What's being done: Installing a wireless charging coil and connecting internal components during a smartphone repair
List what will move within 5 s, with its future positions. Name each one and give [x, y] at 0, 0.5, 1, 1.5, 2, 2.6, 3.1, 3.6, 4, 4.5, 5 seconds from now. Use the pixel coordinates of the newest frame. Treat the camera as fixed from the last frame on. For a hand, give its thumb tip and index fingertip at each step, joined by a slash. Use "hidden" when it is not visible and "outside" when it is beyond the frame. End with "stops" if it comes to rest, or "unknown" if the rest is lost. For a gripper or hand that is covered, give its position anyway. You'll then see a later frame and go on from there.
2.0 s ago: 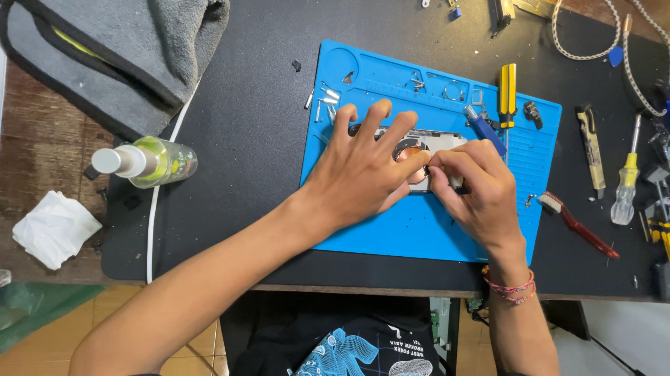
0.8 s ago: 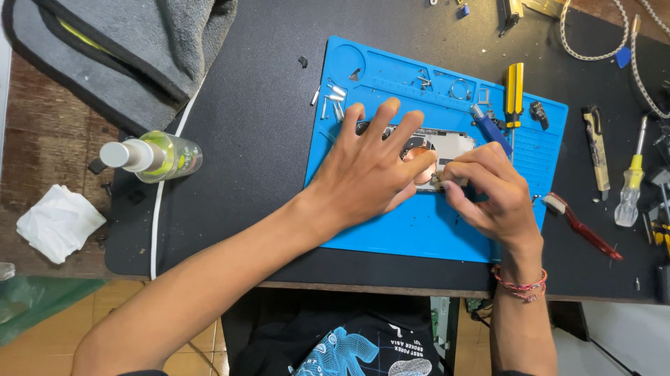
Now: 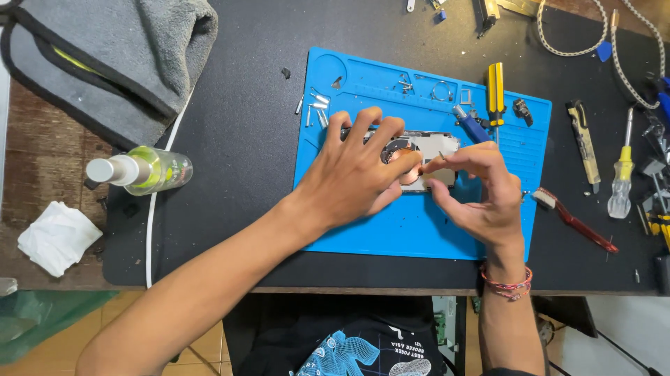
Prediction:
small piece of black adhesive tape: [441, 156] [437, 153] [464, 139] [468, 134] [489, 131] [522, 126] [519, 125] [511, 122] [510, 123] [504, 124] [505, 126]
left hand: [399, 175]/[409, 157] [401, 176]/[407, 158] [404, 177]/[412, 157] [400, 173]/[409, 160] [426, 163]/[427, 173] [470, 169]/[467, 168] [475, 165]/[470, 164] [466, 161]/[453, 165] [465, 160]/[457, 162] [458, 170]/[450, 166] [449, 162]/[454, 161]
right hand: [427, 181]/[449, 159] [427, 175]/[446, 158] [446, 168]/[472, 147] [445, 173]/[477, 143] [462, 169]/[498, 140] [495, 177]/[526, 138] [495, 176]/[522, 137] [486, 173]/[515, 136] [485, 175]/[514, 135] [467, 168]/[510, 136] [467, 162]/[514, 133]

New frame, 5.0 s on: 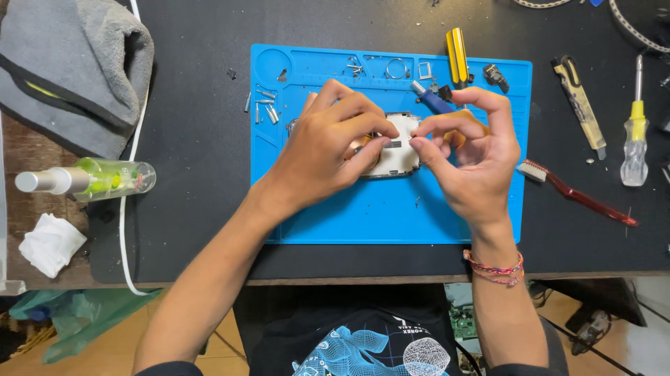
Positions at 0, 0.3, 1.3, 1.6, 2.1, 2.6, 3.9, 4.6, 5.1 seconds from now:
round copper wireless charging coil with black backing: [361, 153] [361, 153] [354, 158] [355, 157] [353, 158] [353, 158] [355, 157] [350, 150] [348, 140]
small piece of black adhesive tape: [445, 93] [450, 90] [420, 103] [407, 113] [407, 114] [396, 123] [405, 112] [401, 121] [393, 121]
left hand: [389, 139]/[393, 137] [357, 131]/[373, 116] [356, 177]/[367, 146] [355, 179]/[364, 142] [360, 176]/[360, 145] [359, 176]/[370, 140] [362, 180]/[362, 147] [357, 145]/[356, 145] [356, 137]/[359, 133]
right hand: [413, 138]/[455, 100] [424, 130]/[459, 99] [410, 139]/[433, 110] [400, 147]/[419, 122] [401, 148]/[419, 123] [393, 157]/[404, 128] [398, 151]/[415, 121] [391, 162]/[411, 130] [380, 170]/[400, 128]

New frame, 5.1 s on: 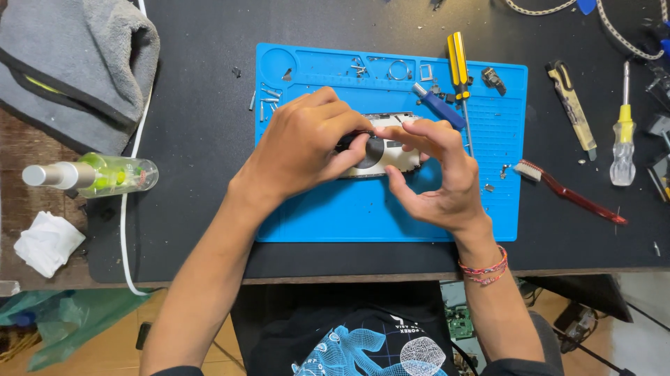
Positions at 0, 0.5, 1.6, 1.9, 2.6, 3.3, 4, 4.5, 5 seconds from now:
round copper wireless charging coil with black backing: [354, 139] [354, 137] [349, 120] [349, 118] [345, 123] [343, 125] stops
small piece of black adhesive tape: [399, 120] [395, 120] [417, 100] [417, 100] [387, 46] [377, 49] [383, 50] [388, 40] [380, 50]
left hand: [362, 136]/[365, 132] [364, 134]/[363, 129] [351, 116]/[360, 98] [351, 112]/[359, 90] [349, 122]/[353, 76] [349, 127]/[356, 79] stops
right hand: [385, 169]/[407, 126] [384, 168]/[405, 126] [395, 149]/[424, 112] [394, 149]/[424, 112] [353, 112]/[393, 61] [352, 113]/[385, 64] [366, 105]/[391, 64] [362, 100]/[395, 52] [353, 118]/[387, 61]

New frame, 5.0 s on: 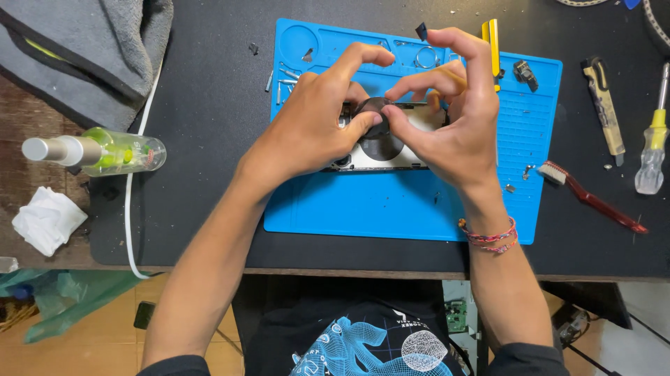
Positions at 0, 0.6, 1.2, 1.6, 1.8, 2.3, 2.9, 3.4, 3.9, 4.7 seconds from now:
small piece of black adhesive tape: [422, 31] [408, 46] [390, 64] [410, 47] [412, 44] [403, 57] [596, 18] [419, 49] [406, 62] [409, 65]
left hand: [378, 119]/[391, 66] [377, 119]/[391, 67] [373, 118]/[393, 70] [374, 119]/[388, 66] [377, 121]/[391, 65] [370, 122]/[392, 71] [376, 122]/[396, 70] [377, 119]/[395, 71] [376, 110]/[394, 68] [372, 105]/[390, 62]
right hand: [383, 105]/[429, 44] [394, 96]/[419, 60] [397, 91]/[403, 72] [404, 89]/[422, 58] [391, 101]/[422, 58] [411, 81]/[418, 65] [537, 45]/[600, 31] [394, 107]/[427, 65] [398, 106]/[418, 73] [389, 111]/[420, 75]

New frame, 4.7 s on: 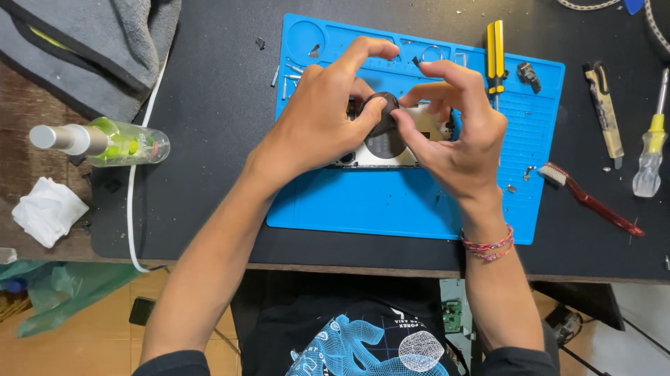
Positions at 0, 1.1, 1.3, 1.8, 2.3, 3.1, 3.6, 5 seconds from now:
small piece of black adhesive tape: [416, 62] [396, 73] [421, 64] [415, 64] [407, 67] [423, 64] [405, 66] [488, 43]
right hand: [394, 108]/[427, 72] [397, 110]/[407, 84] [410, 111]/[431, 76] [405, 103]/[425, 75] [402, 107]/[417, 79] [404, 106]/[433, 78] [400, 103]/[415, 77] [442, 91]/[495, 59]

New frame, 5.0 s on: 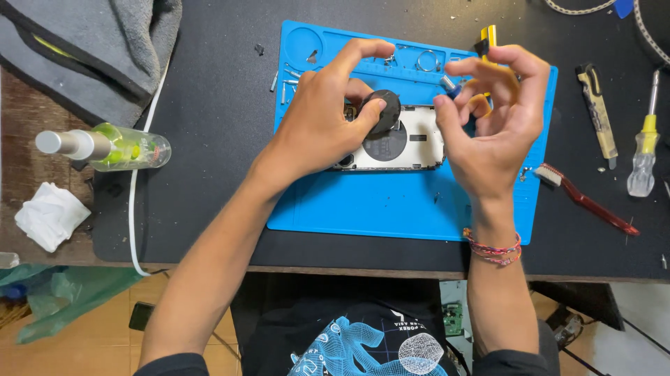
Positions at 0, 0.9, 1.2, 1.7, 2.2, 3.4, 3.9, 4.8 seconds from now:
round copper wireless charging coil with black backing: [380, 111] [378, 106] [378, 106] [380, 106] [381, 147] [383, 146] [383, 144] [387, 136]
small piece of black adhesive tape: [482, 47] [436, 56] [424, 59] [420, 61] [450, 52] [507, 50] [494, 49] [446, 67]
left hand: [378, 102]/[392, 56] [375, 95]/[386, 53] [374, 97]/[385, 52] [375, 98]/[386, 53] [391, 156]/[416, 105] [374, 153]/[407, 74] [371, 134]/[403, 83] [381, 124]/[403, 80]
right hand: [438, 94]/[489, 63] [408, 110]/[442, 68] [400, 117]/[430, 71] [397, 120]/[424, 73] [424, 103]/[455, 63] [493, 81]/[513, 57] [469, 86]/[499, 58] [419, 119]/[454, 74]

